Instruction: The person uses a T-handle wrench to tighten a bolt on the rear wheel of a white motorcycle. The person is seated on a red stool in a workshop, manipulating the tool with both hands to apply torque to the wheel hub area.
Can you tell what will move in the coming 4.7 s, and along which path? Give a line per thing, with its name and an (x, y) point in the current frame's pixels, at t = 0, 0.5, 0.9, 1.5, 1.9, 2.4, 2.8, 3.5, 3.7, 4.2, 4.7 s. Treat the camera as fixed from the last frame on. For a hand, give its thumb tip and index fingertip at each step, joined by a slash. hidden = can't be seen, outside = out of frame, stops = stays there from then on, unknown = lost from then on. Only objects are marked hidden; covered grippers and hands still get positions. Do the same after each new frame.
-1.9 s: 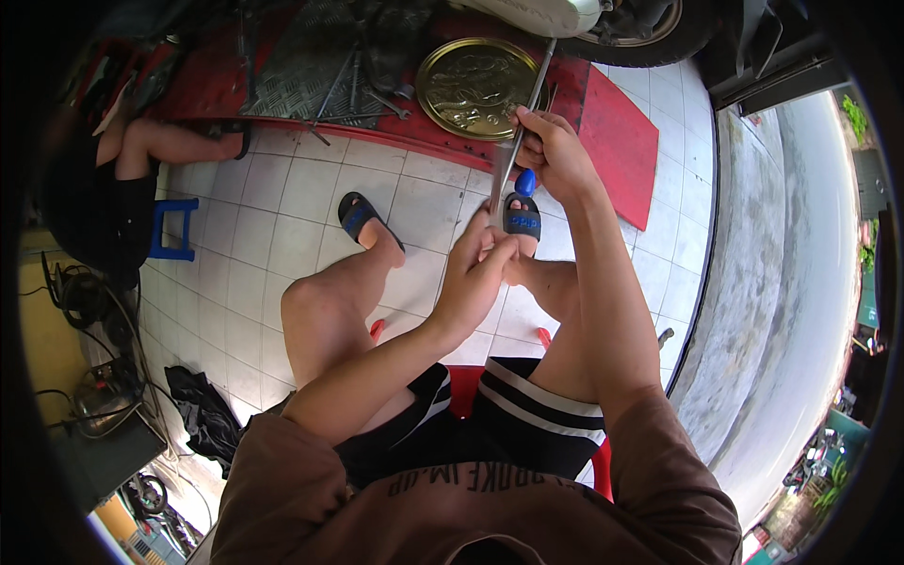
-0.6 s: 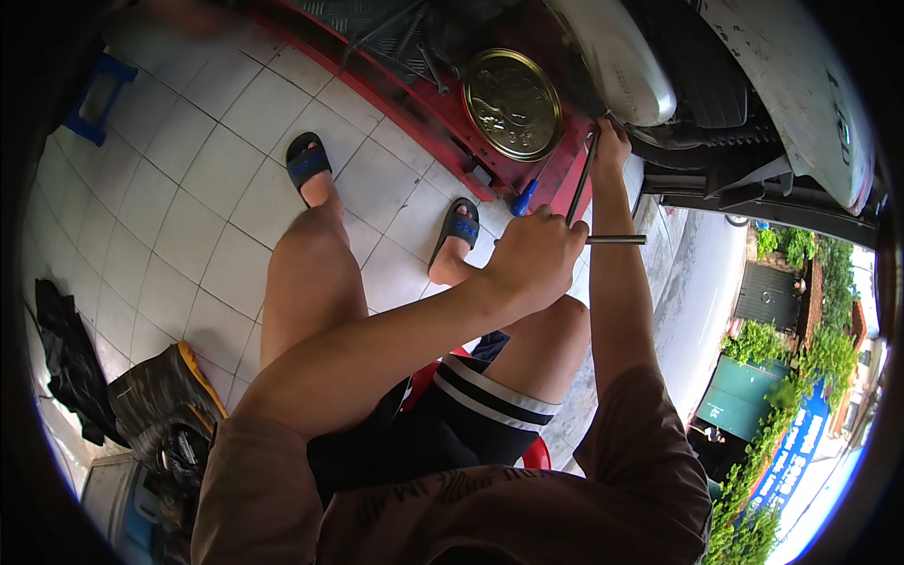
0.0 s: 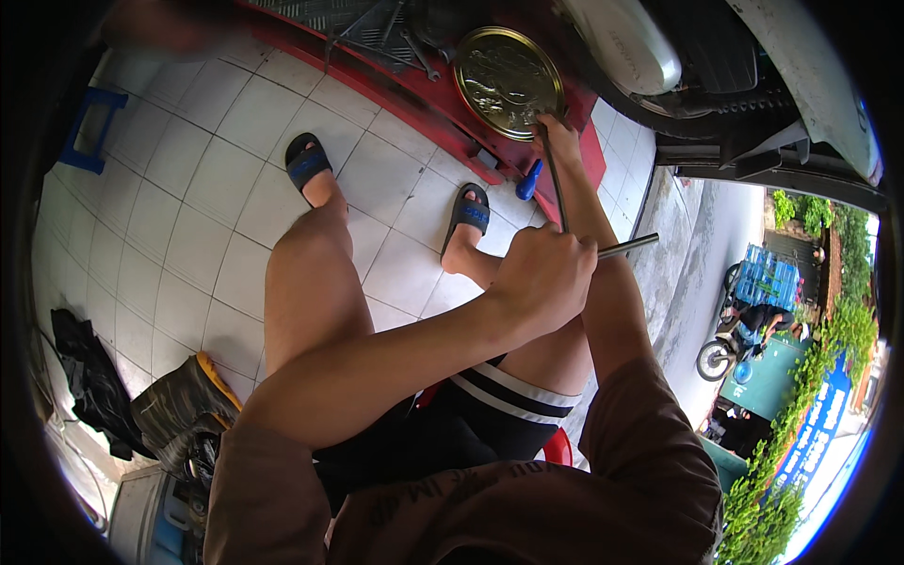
steel T-handle wrench: (557, 191) (623, 191) (641, 193) (642, 194) (629, 185) (638, 175) (636, 170) (622, 151) (631, 152) (640, 151) (633, 157)
left hand: (582, 268)/(569, 263) (619, 261)/(610, 249) (624, 262)/(621, 252) (630, 267)/(624, 249) (616, 236)/(590, 247) (603, 228)/(591, 234) (586, 176)/(578, 207) (558, 217)/(556, 156) (582, 260)/(606, 206) (578, 219)/(570, 159) (580, 208)/(595, 162)
right hand: (541, 113)/(536, 117) (637, 150)/(628, 132) (658, 152)/(654, 127) (660, 149)/(654, 128) (649, 132)/(650, 120) (603, 189)/(589, 203) (636, 189)/(602, 189) (617, 151)/(595, 161) (616, 147)/(594, 157) (632, 141)/(612, 153) (638, 137)/(618, 147)

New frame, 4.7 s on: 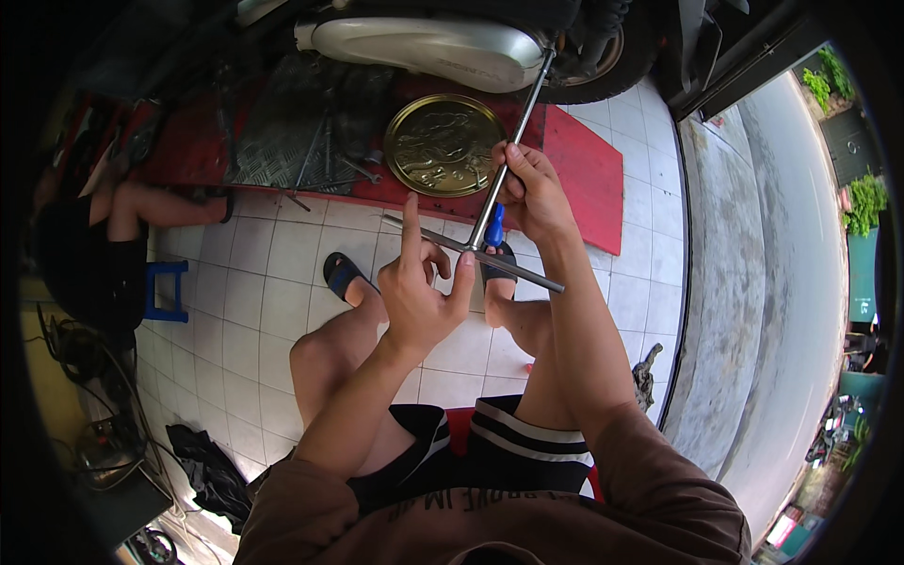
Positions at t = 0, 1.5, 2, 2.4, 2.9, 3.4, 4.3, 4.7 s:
left hand: (462, 251)/(448, 204) (474, 265)/(458, 227) (485, 272)/(494, 227) (498, 293)/(496, 243) (497, 297)/(448, 225) (515, 319)/(500, 259) (526, 324)/(522, 251) (510, 285)/(509, 287)
right hand: (509, 140)/(497, 163) (510, 169)/(493, 164) (476, 182)/(464, 195) (502, 158)/(487, 177) (509, 146)/(495, 163) (519, 128)/(506, 148) (521, 124)/(510, 138) (527, 120)/(516, 135)

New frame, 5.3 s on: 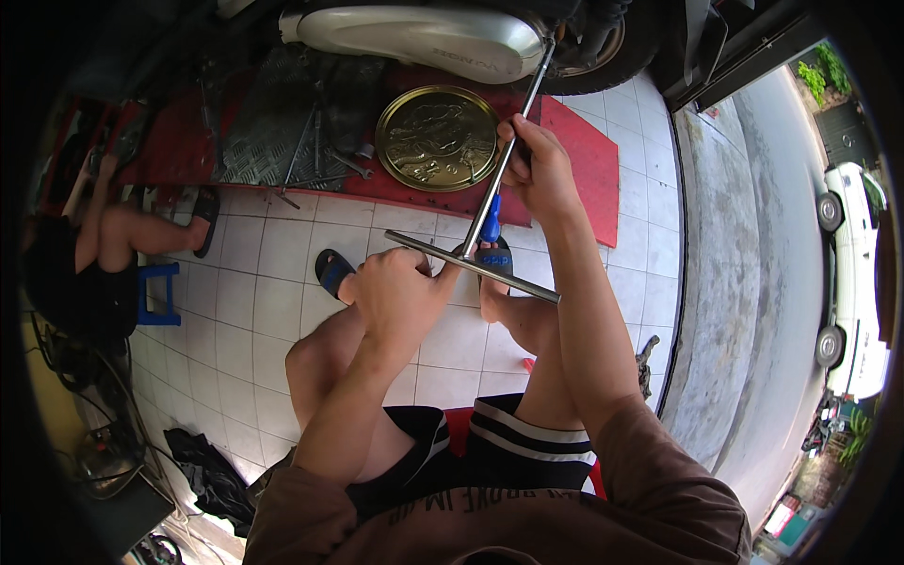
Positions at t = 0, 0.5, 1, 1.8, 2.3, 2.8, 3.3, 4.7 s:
steel T-handle wrench: (500, 169) (516, 179) (515, 159) (536, 207) (506, 244) (517, 216) (524, 213) (491, 189)
left hand: (457, 257)/(421, 280) (464, 276)/(438, 297) (501, 252)/(509, 243) (551, 302)/(551, 312) (533, 283)/(533, 305) (556, 307)/(539, 307) (533, 297)/(521, 294) (501, 268)/(494, 264)
right hand: (519, 114)/(503, 136) (529, 113)/(518, 142) (522, 108)/(514, 108) (523, 120)/(520, 116) (470, 180)/(466, 174) (497, 125)/(486, 124) (518, 115)/(510, 109) (492, 96)/(500, 76)

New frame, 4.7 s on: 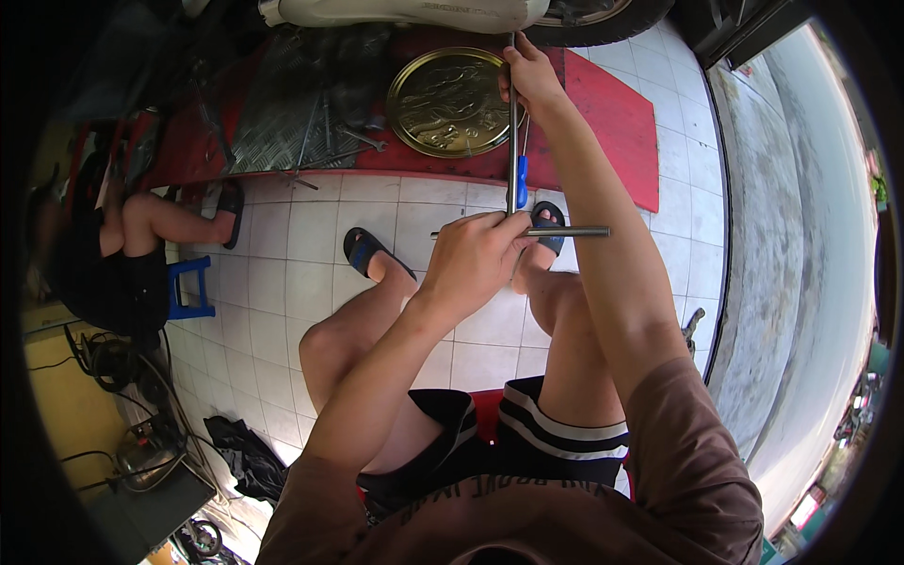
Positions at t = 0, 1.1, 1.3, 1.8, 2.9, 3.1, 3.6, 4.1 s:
steel T-handle wrench: (513, 148) (500, 153) (515, 141) (466, 124) (353, 69) (329, 79) (366, 92) (394, 103)
left hand: (527, 236)/(519, 232) (520, 244)/(506, 246) (524, 242)/(504, 249) (511, 224)/(479, 264) (319, 98)/(333, 185) (268, 117)/(307, 180) (342, 134)/(339, 136) (332, 170)/(351, 180)
right hand: (504, 49)/(512, 29) (505, 62)/(513, 44) (531, 40)/(543, 22) (443, 16)/outside (364, 32)/(364, 22) (345, 42)/(351, 33) (398, 103)/(357, 115) (377, 91)/(370, 124)

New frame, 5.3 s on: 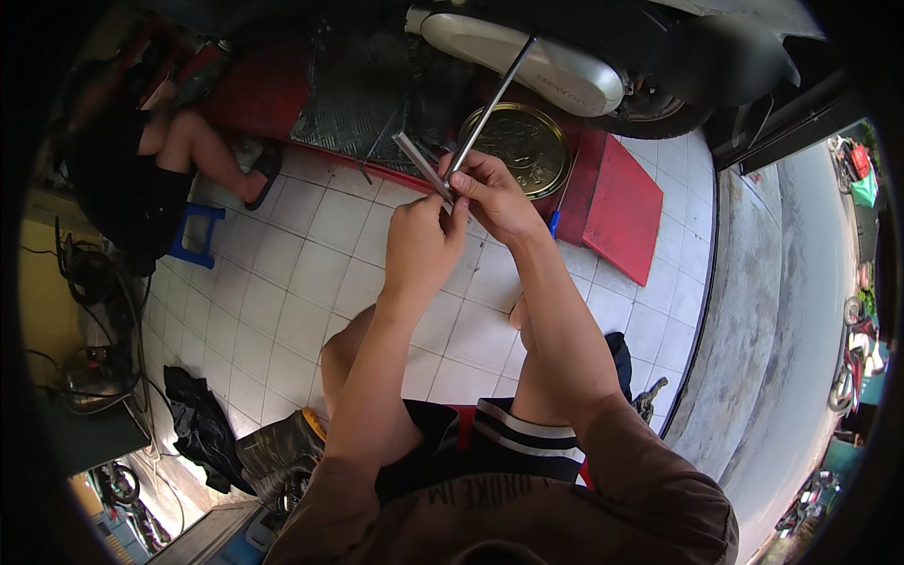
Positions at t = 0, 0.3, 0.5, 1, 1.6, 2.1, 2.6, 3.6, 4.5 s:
left hand: (463, 205)/(451, 215) (491, 254)/(499, 221) (483, 244)/(457, 160) (500, 251)/(480, 187) (470, 223)/(421, 168) (481, 235)/(446, 185) (492, 243)/(467, 181) (488, 222)/(489, 192) (489, 236)/(485, 206)
right hand: (450, 175)/(440, 173) (468, 177)/(457, 173) (459, 168)/(451, 169) (469, 149)/(457, 155) (477, 142)/(462, 138) (483, 131)/(471, 129) (492, 125)/(478, 123) (494, 118)/(478, 114) (481, 159)/(463, 167)

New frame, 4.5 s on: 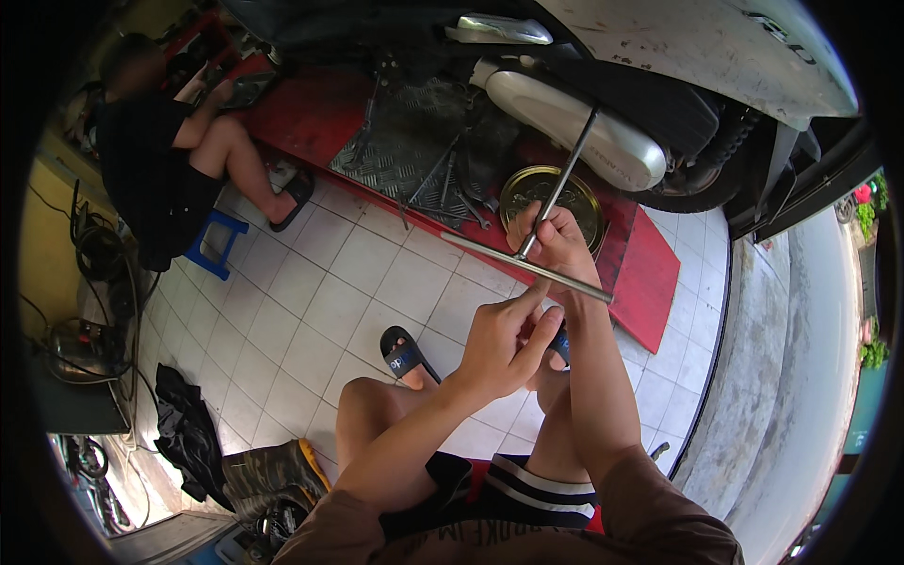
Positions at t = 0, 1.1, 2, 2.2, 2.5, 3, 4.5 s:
steel T-handle wrench: (551, 198) (555, 200) (544, 205) (548, 208) (561, 206) (535, 273) (538, 266)
left hand: (547, 302)/(543, 273) (543, 308)/(507, 247) (531, 278)/(545, 311) (506, 264)/(511, 279) (532, 271)/(538, 267) (551, 317)/(545, 342) (549, 322)/(540, 343)
right hand: (547, 228)/(525, 232) (567, 193)/(550, 205) (559, 189)/(543, 198) (558, 196)/(543, 202) (576, 188)/(559, 199) (604, 137)/(607, 132) (547, 230)/(538, 243)

